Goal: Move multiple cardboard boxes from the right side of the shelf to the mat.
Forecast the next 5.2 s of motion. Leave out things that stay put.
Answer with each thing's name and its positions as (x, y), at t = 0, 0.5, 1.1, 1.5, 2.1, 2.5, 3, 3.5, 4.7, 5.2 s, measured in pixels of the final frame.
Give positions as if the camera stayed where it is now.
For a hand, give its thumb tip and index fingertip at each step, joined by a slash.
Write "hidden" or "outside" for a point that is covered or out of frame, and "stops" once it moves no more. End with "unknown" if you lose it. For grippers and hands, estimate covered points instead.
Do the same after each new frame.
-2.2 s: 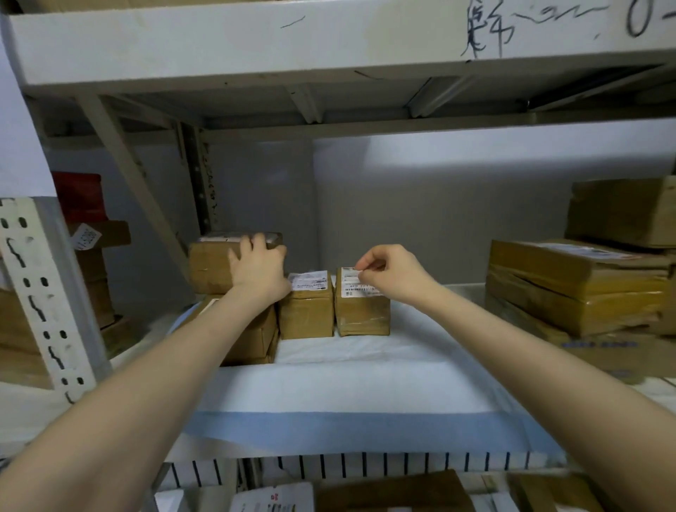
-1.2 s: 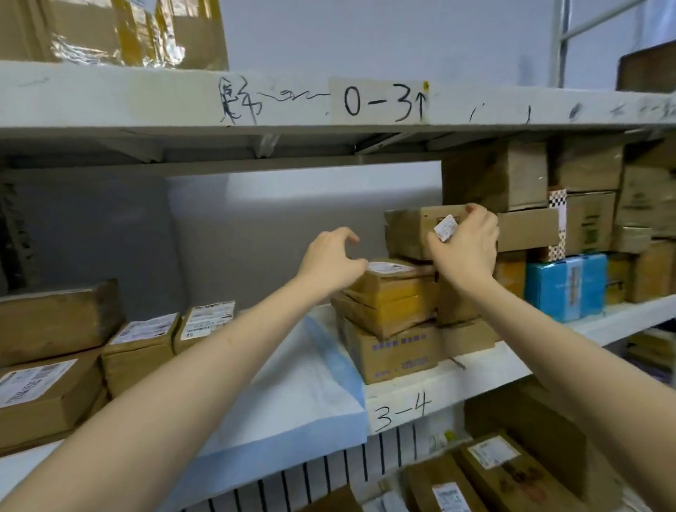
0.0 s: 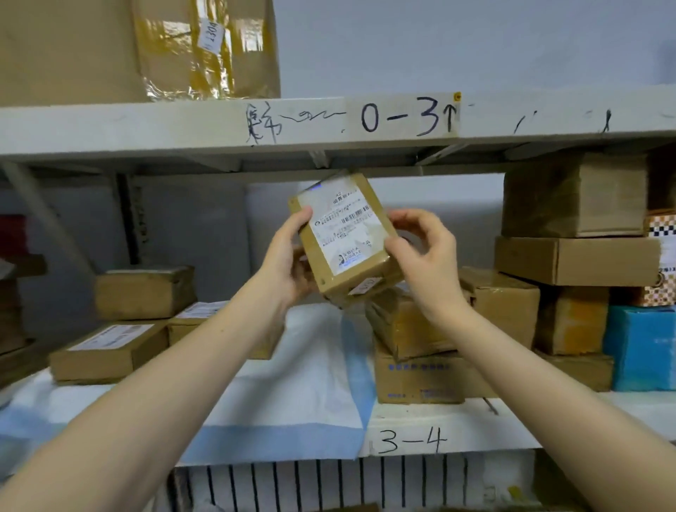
tan box with shipping label and small white sticker: (346, 239) (187, 267) (104, 313) (114, 307) (98, 311) stops
yellow-taped box with red-marked shipping label: (405, 322) (405, 322) (405, 322) (405, 322) (405, 322) (405, 322) (387, 311) (285, 262) (199, 336) (201, 342)
left hand: (318, 210)/(332, 232) (151, 243)/(169, 259) (66, 297)/(34, 305) (88, 302)/(52, 253) (242, 287)/(249, 264) (358, 294)/(352, 285) (371, 275)/(378, 300) (249, 246)/(254, 251) (182, 295)/(189, 276) (188, 327)/(195, 300)
right hand: (384, 237)/(388, 216) (197, 263)/(227, 269) (133, 282)/(153, 296) (148, 302)/(138, 305) (276, 251)/(263, 267) (404, 272)/(431, 245) (399, 286)/(407, 276) (301, 264)/(299, 271) (219, 323)/(209, 291) (218, 335)/(207, 304)

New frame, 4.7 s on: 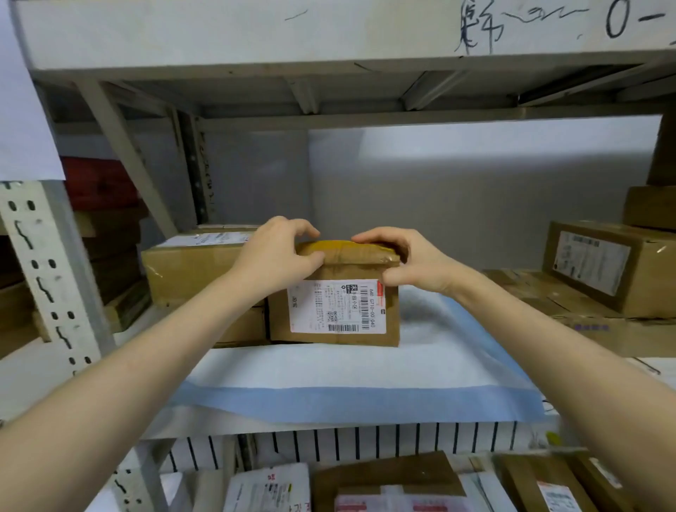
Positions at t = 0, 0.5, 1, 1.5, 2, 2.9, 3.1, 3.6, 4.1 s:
long brown taped box with shipping label: (610, 267) (610, 267) (610, 267) (610, 267) (610, 267) (595, 268) (588, 263) (495, 211) (372, 201)
left hand: (323, 251)/(320, 230) (329, 285)/(327, 257) (327, 280)/(329, 256) (337, 268)/(346, 243) (372, 284)/(373, 265) (566, 285)/(557, 275) (573, 280)/(562, 271) (517, 227)/(487, 199) (323, 200)/(310, 172)
right hand: (381, 281)/(351, 246) (372, 293)/(348, 261) (378, 323)/(383, 248) (382, 317)/(384, 268) (420, 314)/(403, 287) (633, 247)/outside (616, 261)/outside (580, 213)/(628, 172) (444, 176)/(429, 195)

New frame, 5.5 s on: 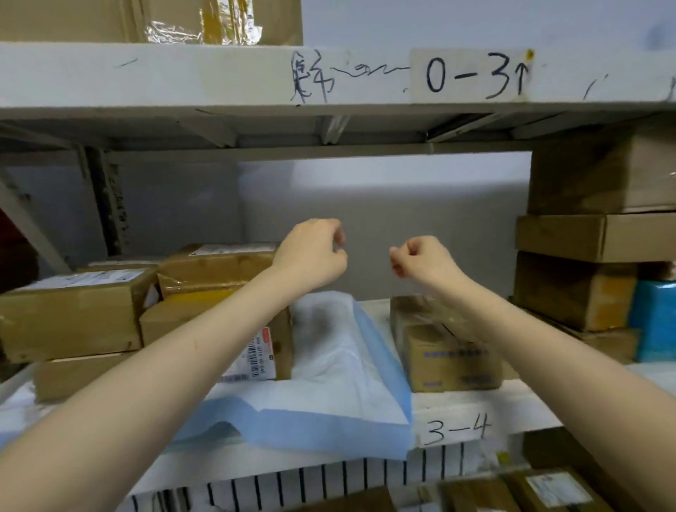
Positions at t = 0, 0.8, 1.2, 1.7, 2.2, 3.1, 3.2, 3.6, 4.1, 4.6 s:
cardboard box with blue printing: (444, 348) (449, 346) (446, 287) (427, 280) (353, 283) (325, 309) (323, 309) (315, 308) (317, 309) (323, 291)
left hand: (336, 249)/(342, 245) (422, 323)/(418, 342) (422, 293)/(425, 301) (415, 257)/(396, 267) (288, 250)/(279, 231) (276, 297)/(275, 284) (276, 297)/(275, 283) (288, 300)/(276, 288) (288, 313)/(273, 289) (271, 316)/(262, 285)
right hand: (391, 248)/(396, 273) (480, 325)/(504, 349) (482, 283)/(487, 277) (474, 289)/(456, 298) (363, 258)/(385, 266) (279, 289)/(313, 269) (276, 282)/(314, 270) (276, 277)/(309, 281) (274, 285)/(308, 263) (300, 254)/(341, 240)

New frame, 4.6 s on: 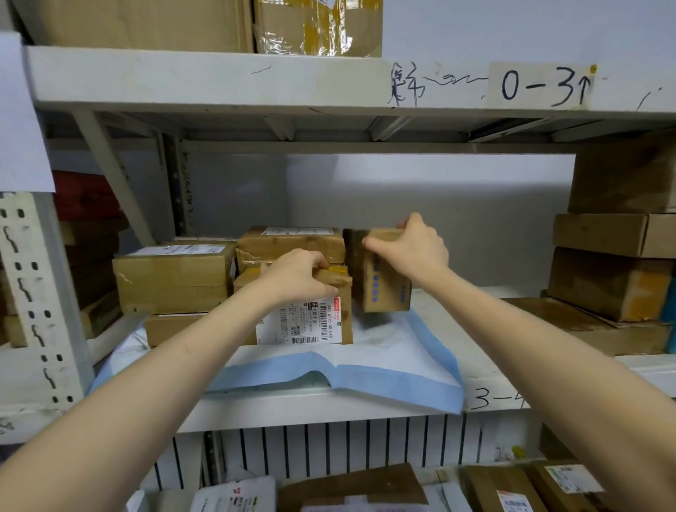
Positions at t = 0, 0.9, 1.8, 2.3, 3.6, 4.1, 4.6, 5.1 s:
cardboard box with blue printing: (380, 270) (377, 267) (366, 283) (385, 266) (179, 208) (197, 228) (185, 228) (185, 228)
left hand: (341, 288)/(329, 262) (318, 278)/(326, 265) (316, 278)/(326, 262) (316, 271)/(327, 255) (131, 159)/(135, 187) (143, 193)/(132, 210) (267, 217)/(268, 206) (469, 268)/(471, 262)
right hand: (366, 236)/(399, 226) (373, 235)/(407, 229) (357, 279)/(376, 254) (392, 228)/(426, 227) (213, 189)/(214, 212) (247, 215)/(240, 206) (277, 214)/(273, 217) (499, 283)/(520, 267)

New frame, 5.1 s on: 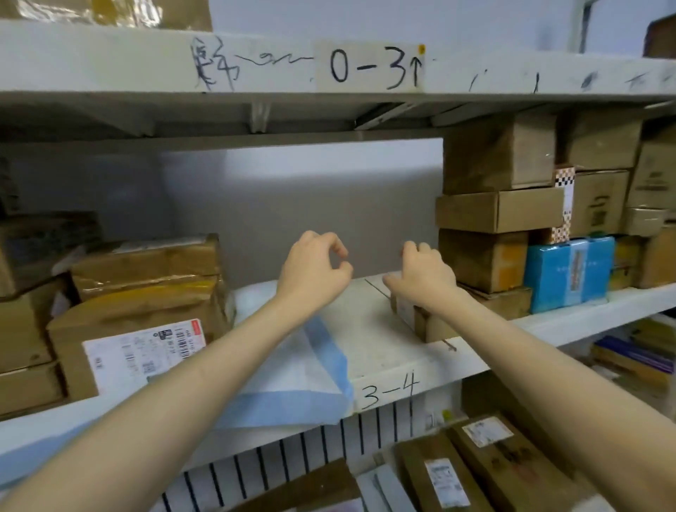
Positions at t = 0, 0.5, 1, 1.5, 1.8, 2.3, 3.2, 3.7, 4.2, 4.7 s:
small flat brown box: (425, 317) (427, 308) (371, 269) (318, 260) (279, 270) (248, 293) (246, 304) stops
left hand: (344, 265)/(346, 258) (416, 296)/(409, 317) (363, 269)/(348, 267) (279, 250)/(255, 234) (215, 255)/(203, 237) (217, 260)/(209, 246) (214, 286)/(212, 281) (263, 258)/(261, 248) (371, 228)/(367, 218) (484, 210)/(467, 196)
right hand: (383, 274)/(403, 254) (423, 308)/(442, 304) (395, 268)/(401, 266) (339, 242)/(352, 236) (272, 259)/(297, 241) (237, 291)/(244, 265) (219, 295)/(237, 271) (287, 261)/(285, 249) (427, 188)/(441, 175) (502, 158)/(565, 117)

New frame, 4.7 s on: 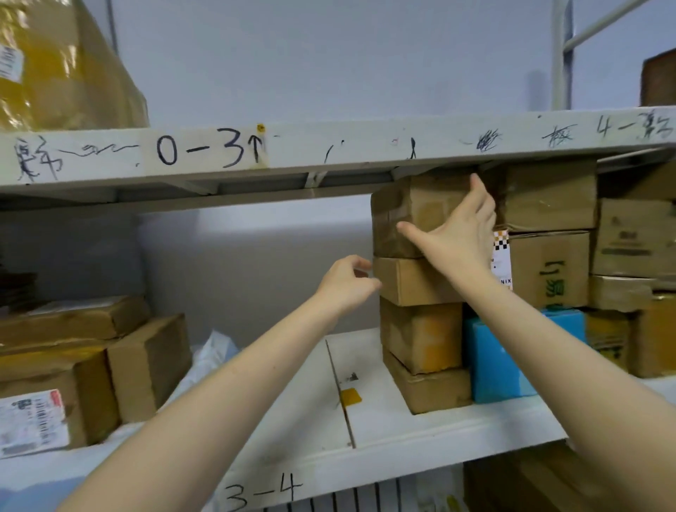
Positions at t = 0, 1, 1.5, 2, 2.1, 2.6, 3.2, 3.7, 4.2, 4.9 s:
stained brown box with large shipping label: (425, 214) (253, 275) (182, 295) (132, 270) (142, 262) (117, 259) (83, 277) (85, 272) (91, 272) (91, 272)
left hand: (382, 279)/(374, 261) (186, 250)/(227, 286) (119, 298)/(121, 307) outside outside outside outside (13, 317)/(13, 276) (80, 311)/(80, 268) (317, 313)/(315, 289)
right hand: (401, 223)/(474, 176) (255, 304)/(290, 208) (172, 301)/(221, 263) (86, 294)/(144, 278) (94, 268)/(143, 273) (67, 226)/(103, 253) (40, 277)/(84, 232) (58, 290)/(81, 265) (146, 287)/(130, 284) (401, 306)/(401, 246)

